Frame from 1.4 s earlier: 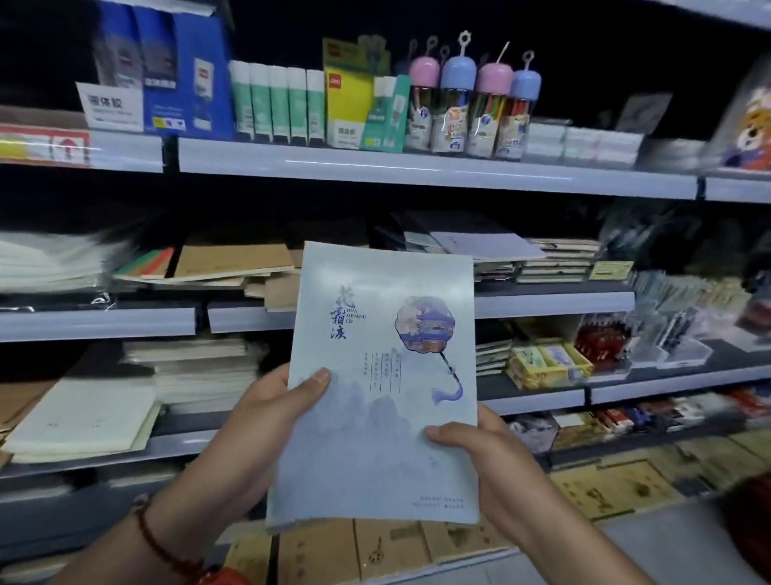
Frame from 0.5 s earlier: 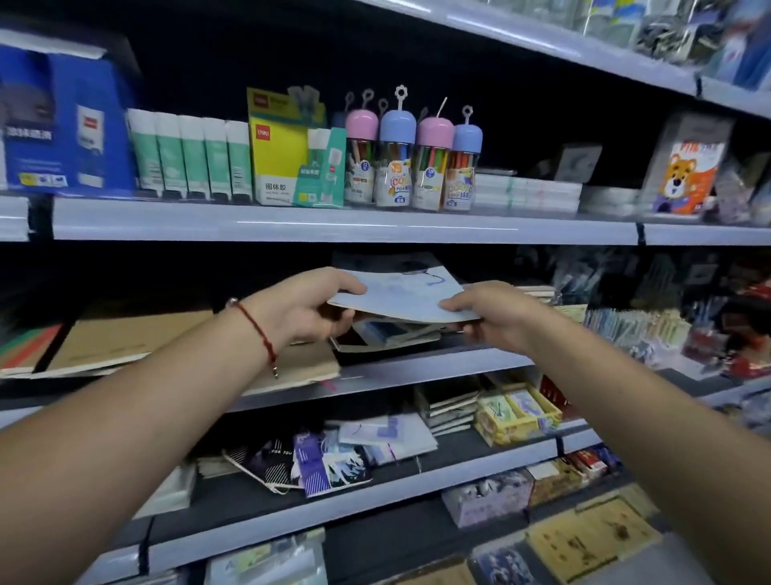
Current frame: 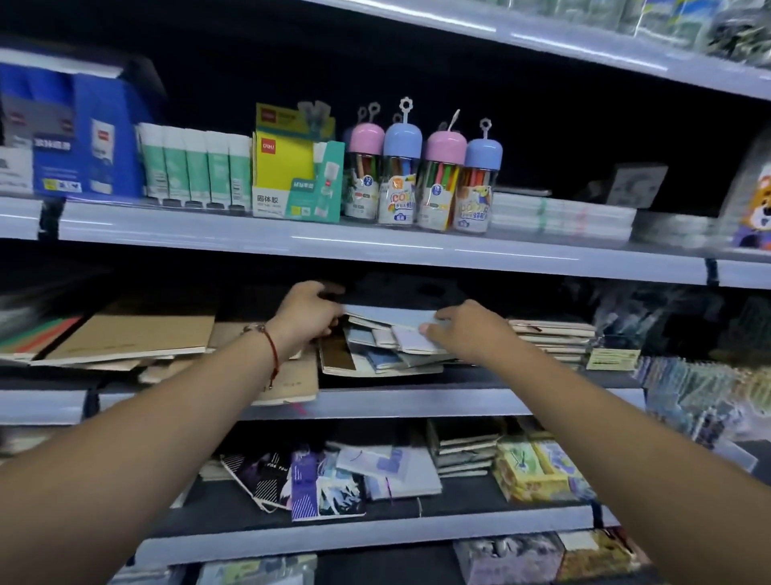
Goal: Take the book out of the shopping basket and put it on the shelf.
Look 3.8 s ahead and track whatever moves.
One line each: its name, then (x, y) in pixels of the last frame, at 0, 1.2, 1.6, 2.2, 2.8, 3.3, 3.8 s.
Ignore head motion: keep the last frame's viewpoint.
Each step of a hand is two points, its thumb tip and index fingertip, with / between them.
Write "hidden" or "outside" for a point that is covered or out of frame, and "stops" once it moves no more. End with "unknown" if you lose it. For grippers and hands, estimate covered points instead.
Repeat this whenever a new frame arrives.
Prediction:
left hand: (339, 309)/(341, 295) outside outside outside outside outside outside
right hand: (421, 322)/(436, 315) outside outside outside outside outside outside

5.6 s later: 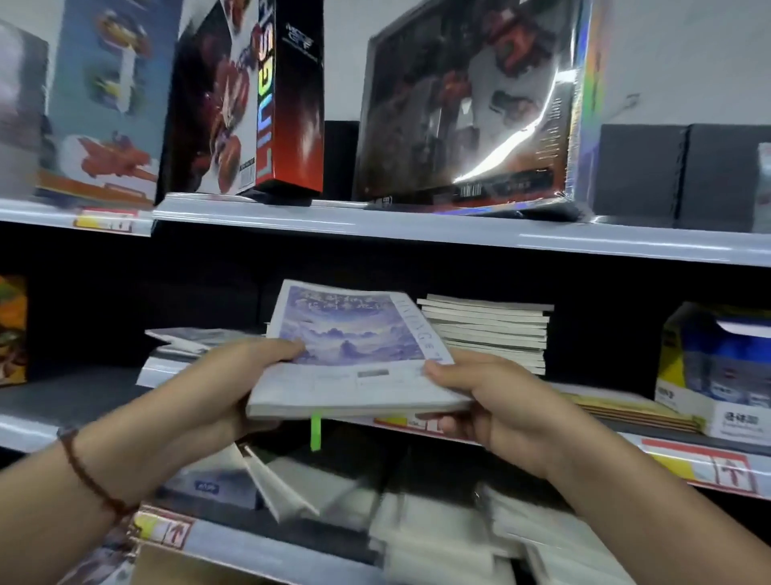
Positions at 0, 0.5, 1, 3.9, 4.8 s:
left hand: (308, 347)/(316, 364) (316, 322)/(311, 322) (324, 314)/(319, 324) outside outside
right hand: (420, 371)/(403, 364) (401, 327)/(401, 336) (402, 330)/(402, 349) outside outside

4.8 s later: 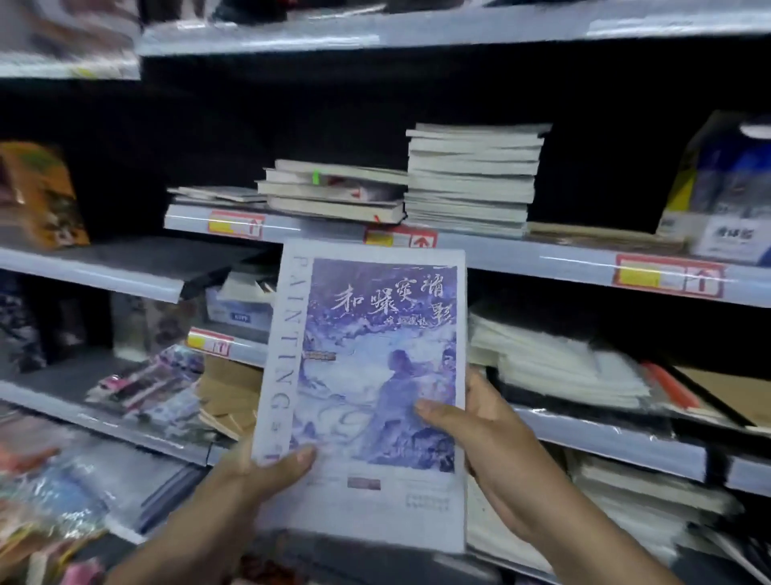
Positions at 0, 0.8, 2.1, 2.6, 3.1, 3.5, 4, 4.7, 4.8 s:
purple notebook with robed figure cover: (365, 393) (271, 135) (278, 155) stops
left hand: (328, 464)/(332, 450) (223, 138)/(245, 147) (314, 377)/(320, 369) unknown
right hand: (409, 403)/(409, 360) (334, 120)/(335, 129) (337, 395)/(339, 394) unknown

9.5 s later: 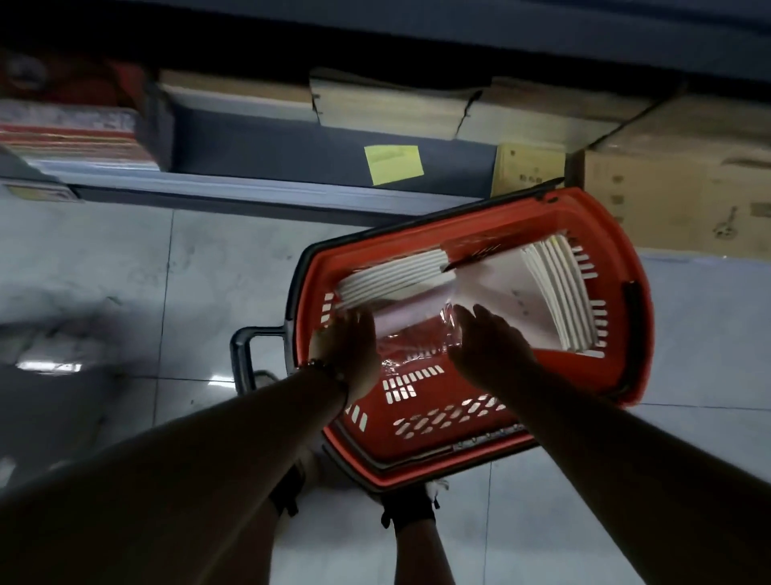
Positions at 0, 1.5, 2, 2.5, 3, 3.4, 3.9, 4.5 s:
left hand: (371, 345)/(365, 311) (394, 330)/(351, 326) unknown
right hand: (455, 342)/(457, 300) (528, 380)/(506, 340) unknown

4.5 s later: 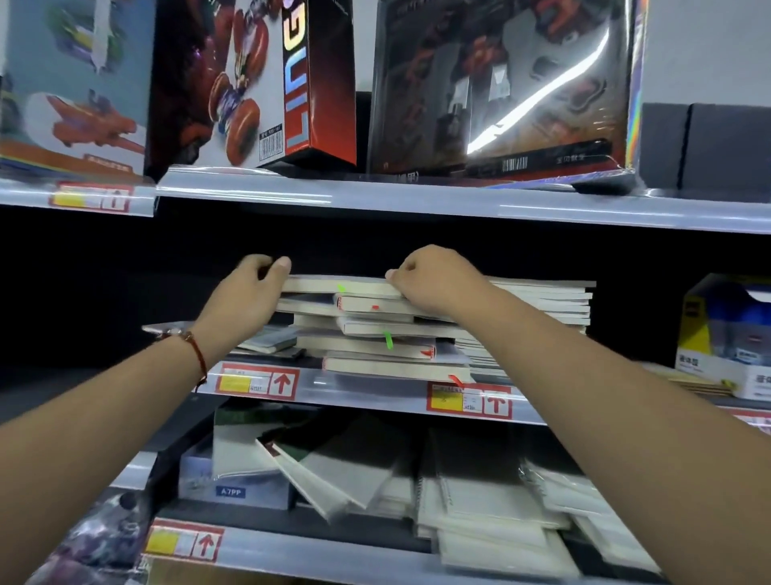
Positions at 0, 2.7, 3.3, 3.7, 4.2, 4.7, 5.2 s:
thin notebook with pagoda cover: hidden outside outside outside (316, 553) (148, 372) (206, 333)
left hand: (288, 257)/(278, 269) outside outside outside outside (114, 398)/(66, 418) (177, 323)/(194, 313)
right hand: (389, 271)/(405, 295) outside outside outside outside (222, 388)/(216, 383) (217, 349)/(242, 331)

